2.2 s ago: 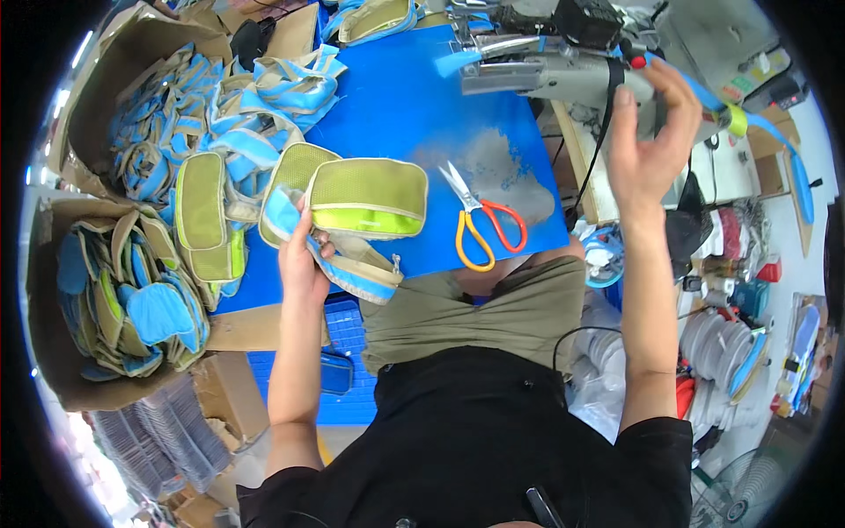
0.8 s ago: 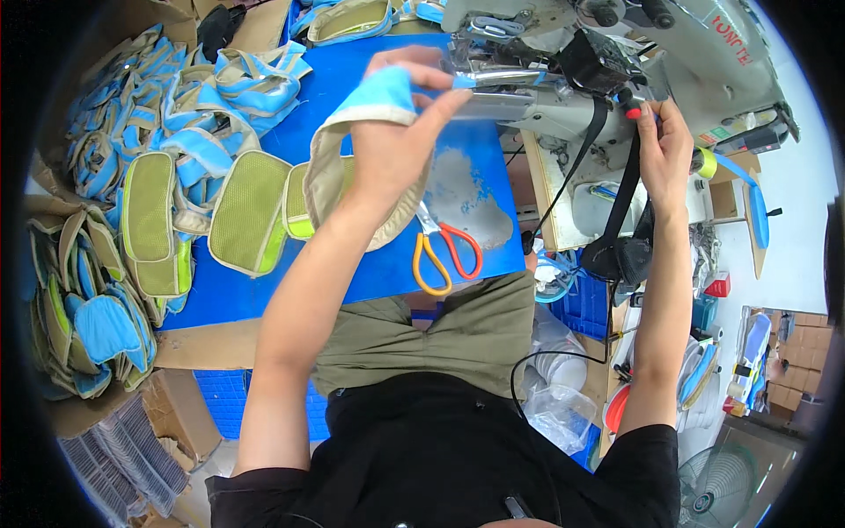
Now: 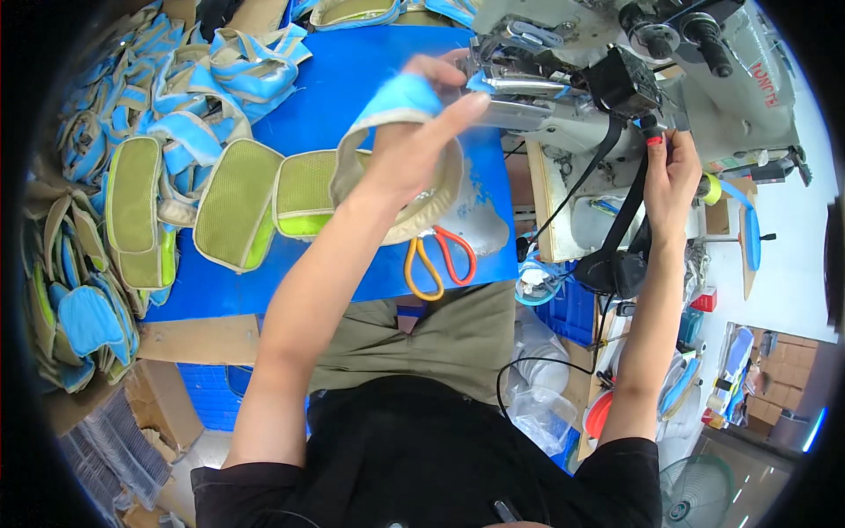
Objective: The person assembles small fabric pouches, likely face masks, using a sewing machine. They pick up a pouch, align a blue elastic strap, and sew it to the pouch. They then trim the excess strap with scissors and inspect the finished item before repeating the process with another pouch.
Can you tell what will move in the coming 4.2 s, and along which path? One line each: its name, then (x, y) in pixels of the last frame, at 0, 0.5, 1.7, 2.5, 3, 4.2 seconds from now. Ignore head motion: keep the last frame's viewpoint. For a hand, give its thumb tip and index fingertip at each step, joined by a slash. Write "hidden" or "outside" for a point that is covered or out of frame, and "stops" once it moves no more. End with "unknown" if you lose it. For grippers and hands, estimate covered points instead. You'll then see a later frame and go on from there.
blue and beige fabric zipper loop: (389, 125) (390, 122) (376, 126) (337, 238) (322, 297) (360, 250)
long blue binding tape: (700, 182) (699, 185) (695, 181) (676, 169) stops
left hand: (483, 106)/(460, 79) (470, 86)/(454, 83) (448, 74)/(452, 64) (246, 125)/(288, 86) (254, 222)/(301, 228) (103, 294)/(88, 299)
right hand: (654, 127)/(657, 139) (652, 127)/(655, 138) (647, 126)/(650, 125) (413, 319)/(429, 313) (391, 342)/(389, 339) (418, 255)/(425, 265)

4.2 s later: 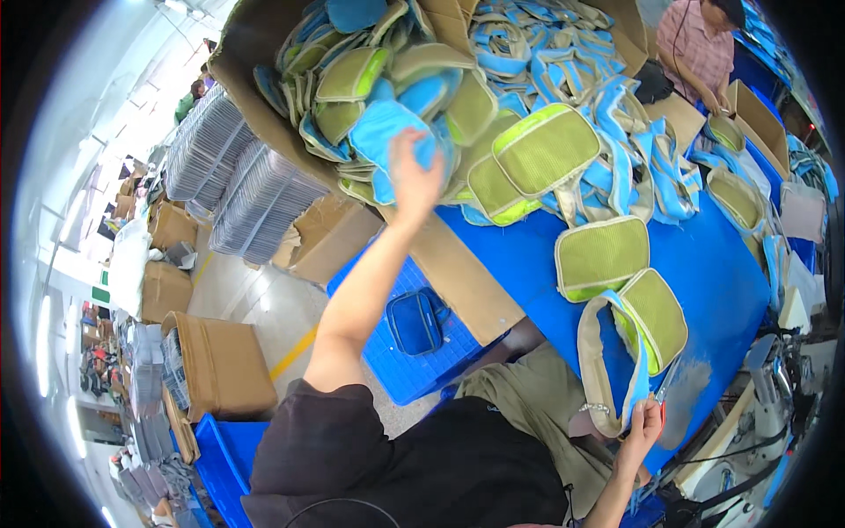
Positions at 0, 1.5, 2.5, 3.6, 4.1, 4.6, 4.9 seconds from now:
blue and beige fabric zipper loop: (618, 363) (580, 425) (660, 383) (677, 379) (665, 384) (632, 395) (647, 416)
green mesh pouch panel with blue back: (429, 99) (688, 261) (703, 354) (664, 414) (686, 381) (695, 397) (695, 397)
left hand: (439, 152)/(423, 136) (658, 215)/(671, 211) (672, 383)/(661, 379) (690, 376)/(684, 365) (676, 345)/(663, 336) (664, 404)/(662, 396) (644, 368)/(630, 356)
right hand: (641, 404)/(637, 413) (586, 460)/(592, 451) (669, 402)/(679, 395) (684, 397)/(688, 388) (699, 406)/(699, 389) (654, 405)/(654, 385) (695, 445)/(688, 436)

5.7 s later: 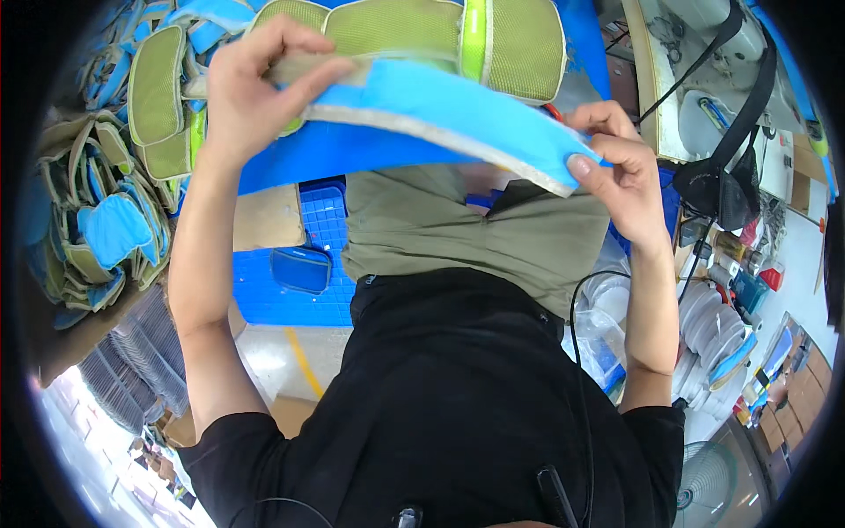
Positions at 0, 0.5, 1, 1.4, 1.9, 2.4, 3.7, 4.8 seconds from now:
blue and beige fabric zipper loop: (442, 116) (439, 121) (450, 125) (444, 168) (418, 160) (408, 158) (432, 147) (420, 159)
green mesh pouch panel with blue back: (515, 48) (515, 48) (515, 48) (515, 48) (515, 48) (515, 48) (486, 69) (462, 107)
left hand: (335, 61)/(320, 48) (355, 109)/(336, 100) (360, 115)/(323, 101) (474, 130)/(447, 121) (398, 150)/(380, 138) (389, 148)/(384, 135) (427, 132)/(449, 109) (392, 115)/(388, 107)
right hand: (570, 164)/(572, 168) (546, 174)/(563, 167) (566, 168)/(579, 169) (457, 172)/(479, 150) (434, 172)/(452, 166) (438, 166)/(450, 159) (520, 138)/(488, 110) (462, 147)/(487, 145)

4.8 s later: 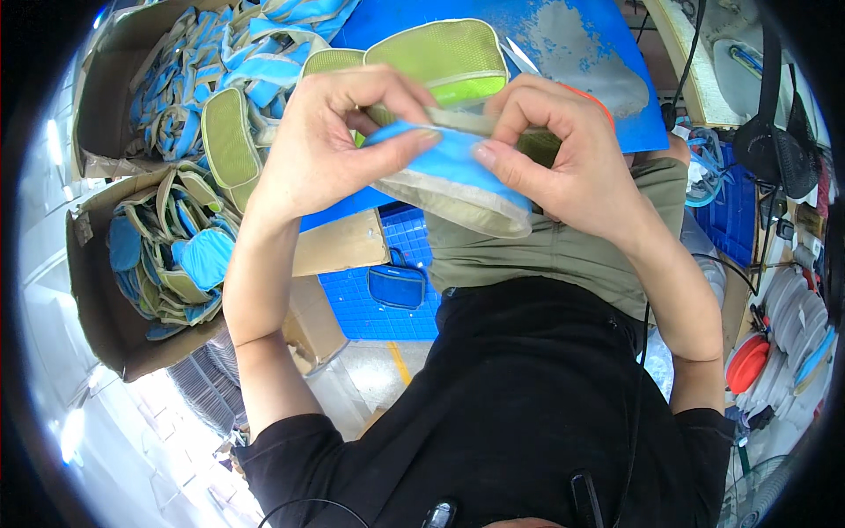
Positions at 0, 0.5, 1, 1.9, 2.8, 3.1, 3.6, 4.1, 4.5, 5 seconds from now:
blue and beige fabric zipper loop: (452, 174) (471, 176) (477, 181) (478, 184) (469, 108) (459, 92) (460, 92) (430, 61) (430, 13) outside
green mesh pouch panel with blue back: (465, 123) (435, 94) (436, 87) (475, 135) outside outside outside (562, 133) (562, 93) (550, 27)
left hand: (421, 140)/(415, 135) (417, 150)/(416, 142) (418, 159)/(414, 158) (428, 154)/(412, 157) (383, 13)/(414, 32) (389, 28)/(401, 36) (401, 33)/(426, 37) outside outside outside
right hand: (485, 157)/(512, 150) (499, 154)/(534, 149) (503, 159)/(542, 158) (503, 159)/(536, 154) (511, 77)/(503, 65) (520, 61)/(512, 48) (512, 69)/(506, 56) (502, 59)/(494, 50) outside outside

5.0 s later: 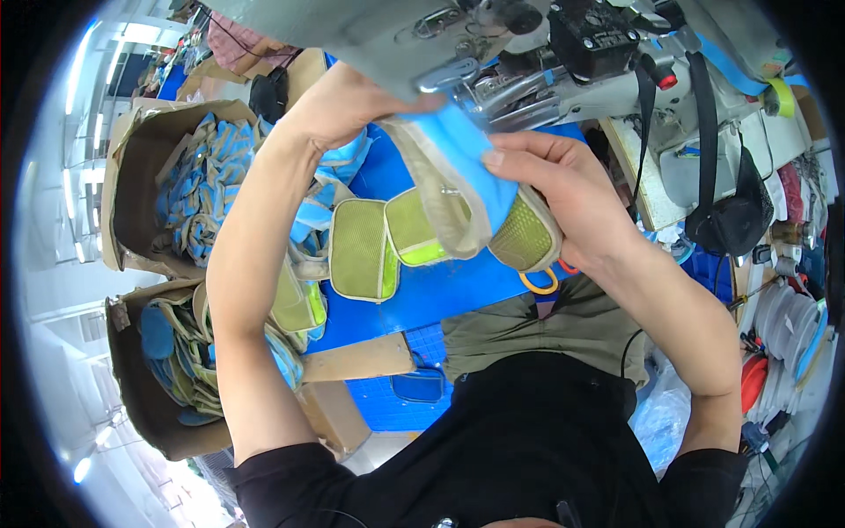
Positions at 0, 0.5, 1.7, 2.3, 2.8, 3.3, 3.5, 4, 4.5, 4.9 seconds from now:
blue and beige fabric zipper loop: (452, 172) (450, 144) (484, 212) (478, 207) (445, 229) (452, 224) (459, 219) (474, 253) (451, 218) (470, 175)
green mesh pouch panel with blue back: (523, 227) (502, 205) hidden hidden (479, 187) (480, 186) (498, 174) (513, 191) (501, 183) (528, 203)
left hand: (439, 105)/(442, 64) (404, 43)/(435, 33) (525, 280)/(526, 264) (534, 279)/(531, 262) (491, 286)/(485, 283) (477, 300)/(472, 281) (496, 304)/(487, 291) (451, 166)/(472, 138) (434, 173)/(417, 150) (505, 218)/(513, 194)
right hand: (491, 157)/(474, 151) (482, 130)/(470, 132) (540, 243)/(510, 208) (514, 212)/(505, 208) (563, 186)/(525, 177) (587, 187)/(545, 155) (579, 194)/(543, 176) (479, 329)/(491, 322) (509, 193)/(507, 166) (515, 218)/(508, 194)

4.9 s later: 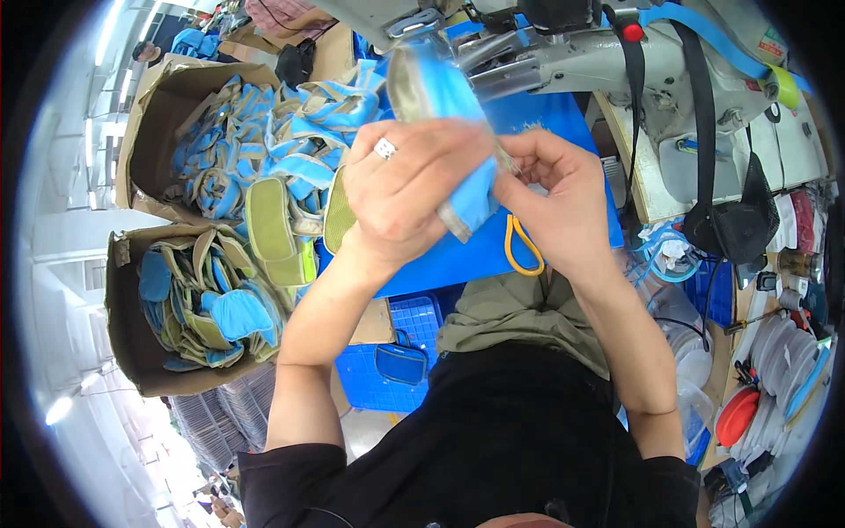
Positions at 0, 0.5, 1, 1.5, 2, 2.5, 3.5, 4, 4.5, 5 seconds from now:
blue and beige fabric zipper loop: (446, 125) (436, 103) (443, 99) (423, 112) stops
left hand: (476, 170)/(481, 143) (467, 145)/(476, 118) (459, 115)/(468, 93) (398, 146)/(386, 106) outside outside outside outside (493, 267)/(494, 274) (492, 342)/(496, 343)
right hand: (490, 174)/(485, 151) (482, 161)/(483, 140) (479, 123)/(471, 99) (598, 142)/(597, 108) outside outside outside unknown

